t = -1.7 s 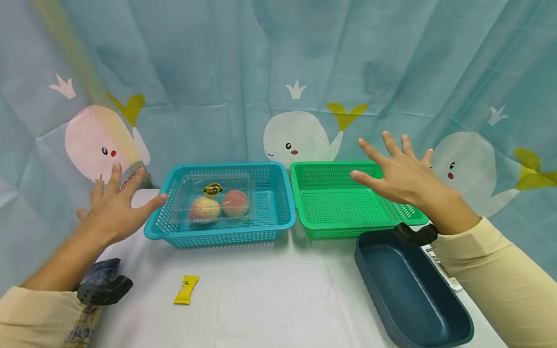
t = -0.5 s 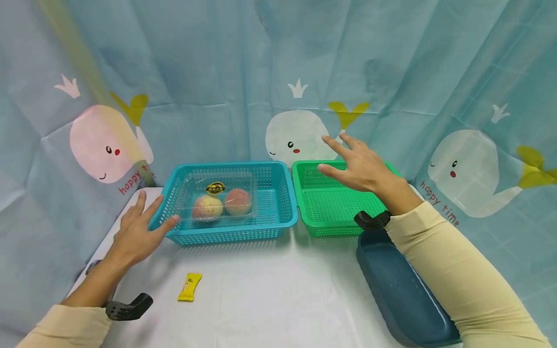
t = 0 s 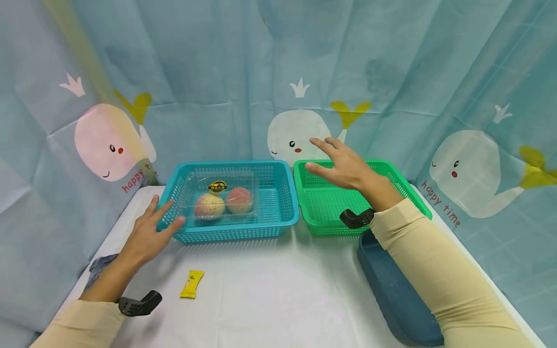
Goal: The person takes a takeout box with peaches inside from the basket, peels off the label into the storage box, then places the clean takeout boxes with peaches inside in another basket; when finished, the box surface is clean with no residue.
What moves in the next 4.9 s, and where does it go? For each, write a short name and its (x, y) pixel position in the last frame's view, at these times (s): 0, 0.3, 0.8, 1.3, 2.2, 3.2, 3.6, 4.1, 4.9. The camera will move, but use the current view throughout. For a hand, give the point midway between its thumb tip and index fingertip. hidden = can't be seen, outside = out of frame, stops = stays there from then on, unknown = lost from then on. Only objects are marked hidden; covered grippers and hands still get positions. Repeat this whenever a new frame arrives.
clear plastic takeout box with two peaches: (218, 196) (218, 196) (218, 196) (218, 196) (218, 196) (218, 196) (218, 196) (220, 193) (224, 179)
black and yellow sticker label: (218, 187) (218, 187) (218, 187) (218, 187) (218, 187) (217, 185) (217, 185) (218, 182) (225, 169)
right hand: (304, 152) (297, 152) (283, 152) (266, 156) (248, 174) (241, 183) (240, 184) (242, 176) (257, 167)

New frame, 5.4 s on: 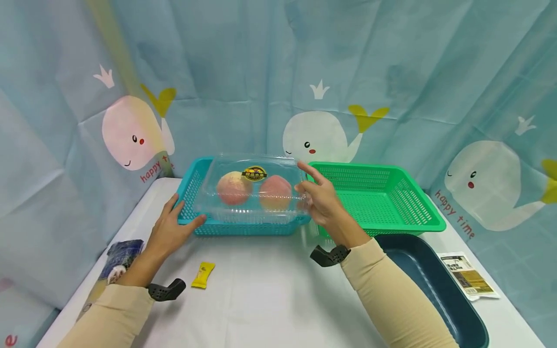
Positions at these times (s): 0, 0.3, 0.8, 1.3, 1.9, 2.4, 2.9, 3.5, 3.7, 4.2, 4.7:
clear plastic takeout box with two peaches: (252, 187) (264, 198) (285, 230) (294, 261) (299, 274) stops
black and yellow sticker label: (254, 174) (266, 185) (287, 216) (296, 249) (301, 262) stops
right hand: (291, 174) (307, 188) (333, 220) (340, 254) (341, 267) (340, 270) stops

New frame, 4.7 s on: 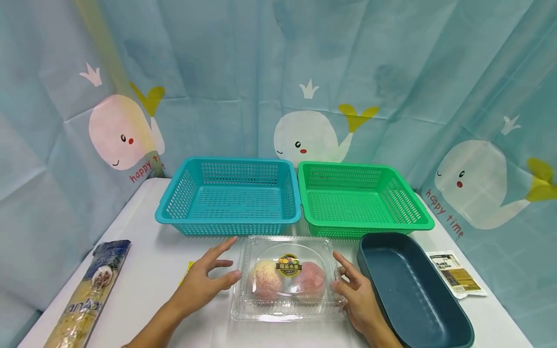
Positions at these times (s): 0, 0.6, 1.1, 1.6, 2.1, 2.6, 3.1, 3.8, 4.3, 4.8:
black and yellow sticker label: (288, 266) (288, 266) (288, 266) (288, 266) (288, 266) (288, 266) (288, 266) (287, 266) (289, 265) (309, 249)
left hand: (231, 257) (246, 262) (248, 266) stops
right hand: (327, 270) (328, 271) (327, 268) (331, 239) (293, 243) (283, 252) (281, 255) (284, 259) (287, 258) (306, 244)

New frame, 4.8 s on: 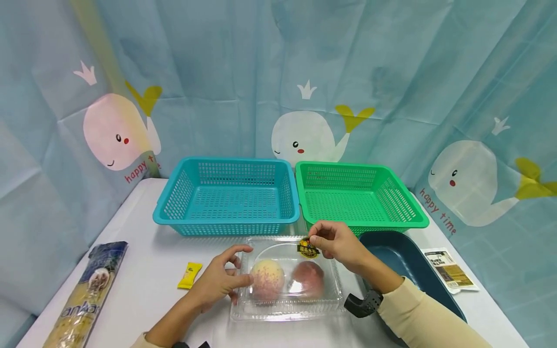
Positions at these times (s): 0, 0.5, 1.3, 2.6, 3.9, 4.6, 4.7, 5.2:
clear plastic takeout box with two peaches: (287, 277) (287, 277) (287, 277) (287, 277) (287, 277) (286, 276) (288, 274) (304, 257)
black and yellow sticker label: (308, 247) (349, 248) (389, 270) (384, 279) stops
left hand: (246, 266) (247, 267) (246, 267) (246, 267) (246, 271) (243, 270) (243, 270) (251, 249)
right hand: (305, 243) (346, 241) (389, 265) (377, 274) (410, 213) unknown

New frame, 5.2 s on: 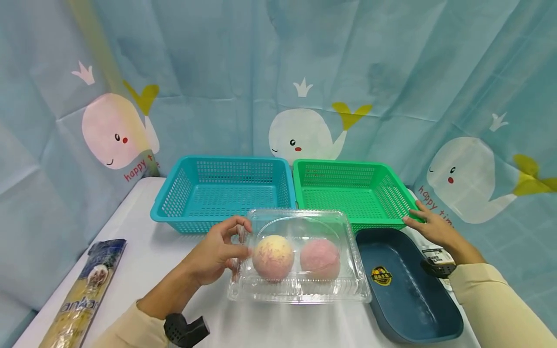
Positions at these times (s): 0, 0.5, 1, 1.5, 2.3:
clear plastic takeout box with two peaches: (298, 254) (326, 214) (357, 182) (362, 188) (357, 193)
left hand: (245, 246) (275, 205) (313, 174) (327, 176) (324, 188)

